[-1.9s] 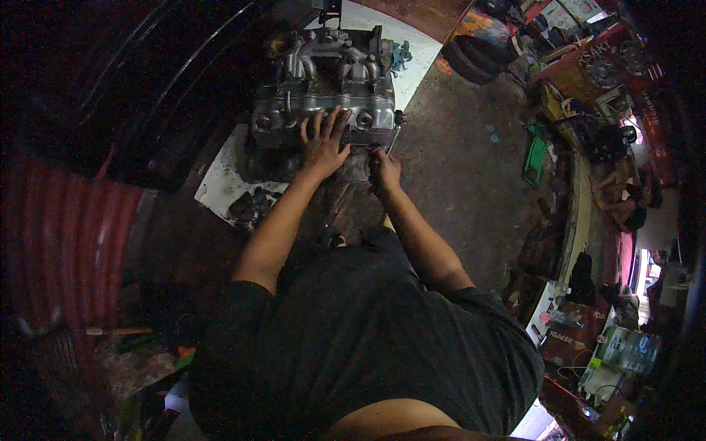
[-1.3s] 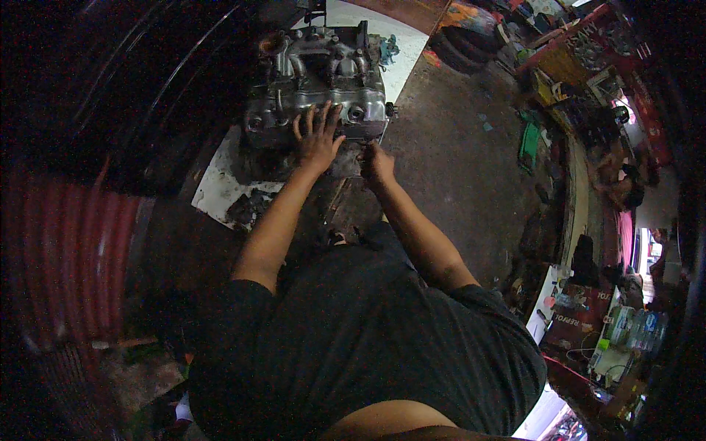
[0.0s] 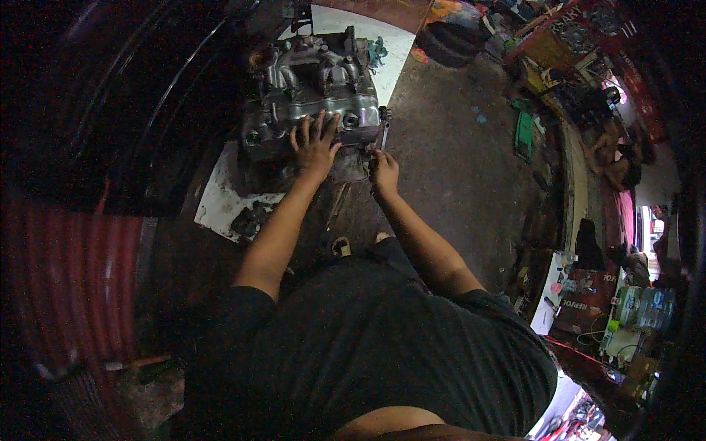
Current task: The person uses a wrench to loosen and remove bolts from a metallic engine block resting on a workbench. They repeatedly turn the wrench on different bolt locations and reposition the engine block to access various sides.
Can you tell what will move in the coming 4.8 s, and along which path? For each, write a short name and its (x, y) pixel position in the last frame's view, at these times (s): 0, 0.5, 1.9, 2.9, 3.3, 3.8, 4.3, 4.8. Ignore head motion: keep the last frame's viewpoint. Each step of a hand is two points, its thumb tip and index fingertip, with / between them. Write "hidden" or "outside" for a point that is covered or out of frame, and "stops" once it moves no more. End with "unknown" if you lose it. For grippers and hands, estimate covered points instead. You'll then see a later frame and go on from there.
silver wrench: (384, 140) (401, 158) (372, 144) (363, 149) (365, 152) (366, 142) (412, 173) (399, 180)
left hand: (340, 145)/(338, 115) (336, 145)/(333, 116) (336, 147)/(341, 120) (332, 145)/(340, 118) (331, 146)/(340, 118) (330, 145)/(338, 118) (328, 148)/(334, 118) (315, 189)/(300, 164)
right hand: (376, 151)/(372, 153) (382, 154)/(380, 156) (365, 149)/(371, 154) (360, 154)/(368, 152) (364, 155)/(370, 153) (360, 147)/(366, 154) (402, 175)/(401, 181) (386, 177)/(382, 181)

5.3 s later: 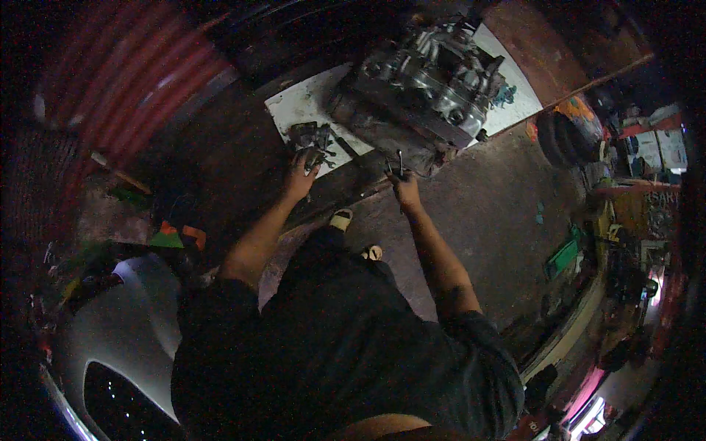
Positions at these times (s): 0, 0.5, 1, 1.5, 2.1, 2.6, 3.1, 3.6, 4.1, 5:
silver wrench: (402, 169) (357, 140) (392, 166) (461, 180) (493, 136) (492, 148) (491, 152) (494, 147) (493, 156) (499, 148)
left hand: (319, 166)/(309, 148) (302, 153)/(290, 142) (326, 123)/(320, 109) (368, 119)/(355, 102) (359, 67)/(340, 55) (370, 58)/(367, 46) (357, 56)/(366, 54) (373, 55)/(371, 48) (365, 57)/(366, 53) (363, 62)/(351, 71)
right hand: (389, 173)/(392, 172) (347, 147)/(354, 148) (392, 169)/(393, 170) (457, 182)/(454, 180) (485, 130)/(486, 134) (488, 137)/(491, 143) (485, 141)/(490, 146) (489, 137)/(492, 144) (488, 145)/(490, 150) (492, 135)/(497, 144)

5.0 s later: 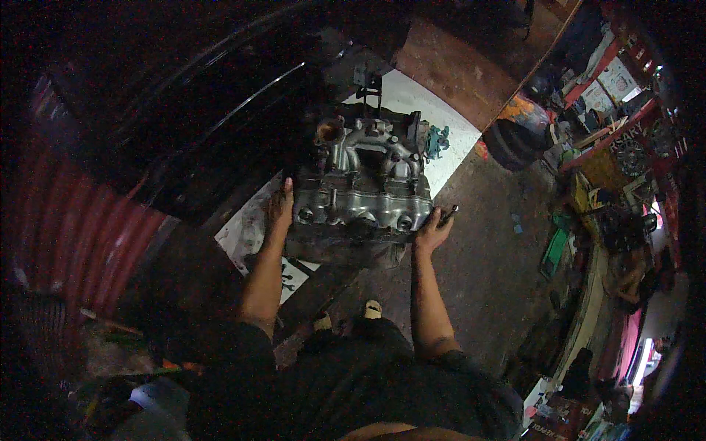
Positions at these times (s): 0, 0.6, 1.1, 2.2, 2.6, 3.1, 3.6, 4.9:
silver wrench: (448, 216) (447, 203) (449, 215) (452, 205) (425, 231) (375, 226) (341, 220) (346, 225)
left hand: (289, 180)/(282, 187) (292, 180)/(288, 172) (303, 199)/(289, 181) (306, 193)/(292, 178) (300, 199)/(289, 183) (287, 210)/(283, 196) (308, 217)/(294, 184) (320, 218)/(304, 181)
right hand: (437, 208)/(444, 210) (435, 202)/(442, 201) (439, 211)/(445, 207) (442, 208)/(449, 209) (426, 229)/(423, 225) (381, 238)/(384, 228) (351, 234)/(353, 221) (364, 236)/(362, 231)

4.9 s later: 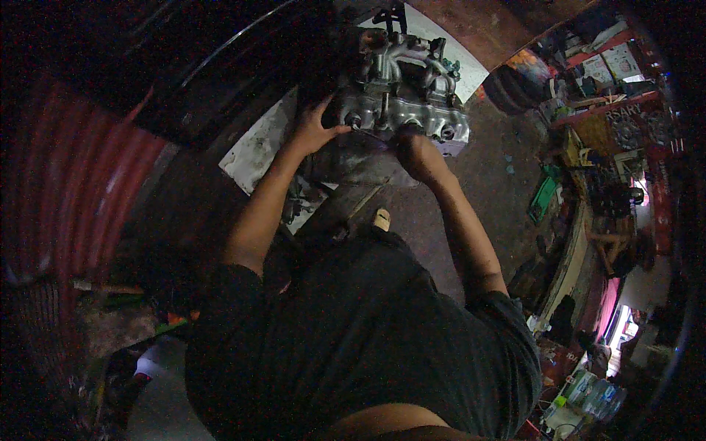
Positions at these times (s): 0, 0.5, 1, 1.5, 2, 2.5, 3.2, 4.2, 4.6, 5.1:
silver wrench: (377, 138) (379, 137) (382, 132) (372, 138) (373, 141) (375, 138) (378, 133) (379, 138) (380, 135) (375, 118)
right hand: (397, 149)/(393, 145) (398, 150)/(395, 144) (397, 143)/(402, 134) (385, 149)/(398, 142) (384, 151)/(396, 147) (389, 151)/(401, 146) (397, 141)/(400, 135) (398, 145)/(400, 140) (402, 143)/(403, 138) (405, 115)/(404, 112)

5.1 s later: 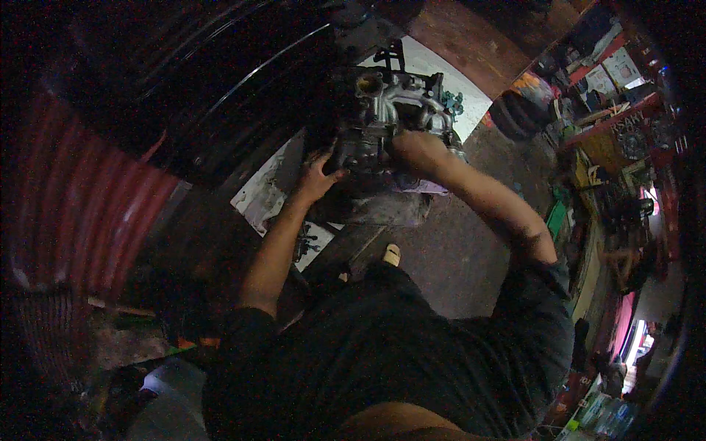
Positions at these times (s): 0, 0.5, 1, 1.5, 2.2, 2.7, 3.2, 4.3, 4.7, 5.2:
silver wrench: (373, 161) (379, 175) (371, 182) (365, 184) (372, 179) (384, 166) (383, 163) (356, 185) stops
right hand: (401, 157)/(401, 154) (398, 181)/(403, 181) (380, 198)/(384, 199) (370, 197)/(368, 207) (382, 191)/(392, 199) (404, 163)/(417, 156) (402, 165)/(417, 164) (365, 198)/(367, 207) stops

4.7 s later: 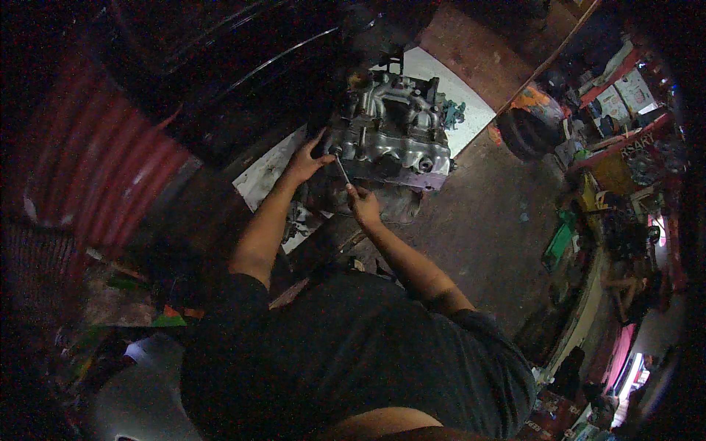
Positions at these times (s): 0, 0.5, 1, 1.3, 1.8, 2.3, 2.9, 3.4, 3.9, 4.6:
silver wrench: (344, 173) (347, 172) (346, 170) (351, 170) (373, 157) (356, 153) (375, 160) (348, 173) (348, 172) (379, 158)
right hand: (348, 186)/(351, 197) (351, 184)/(353, 197) (355, 181)/(362, 187) (359, 182)/(368, 190) (396, 152)/(404, 152) (377, 155)/(379, 150) (380, 173)/(384, 169) (353, 187)/(352, 191) (351, 185)/(353, 189) (410, 160)/(410, 154)

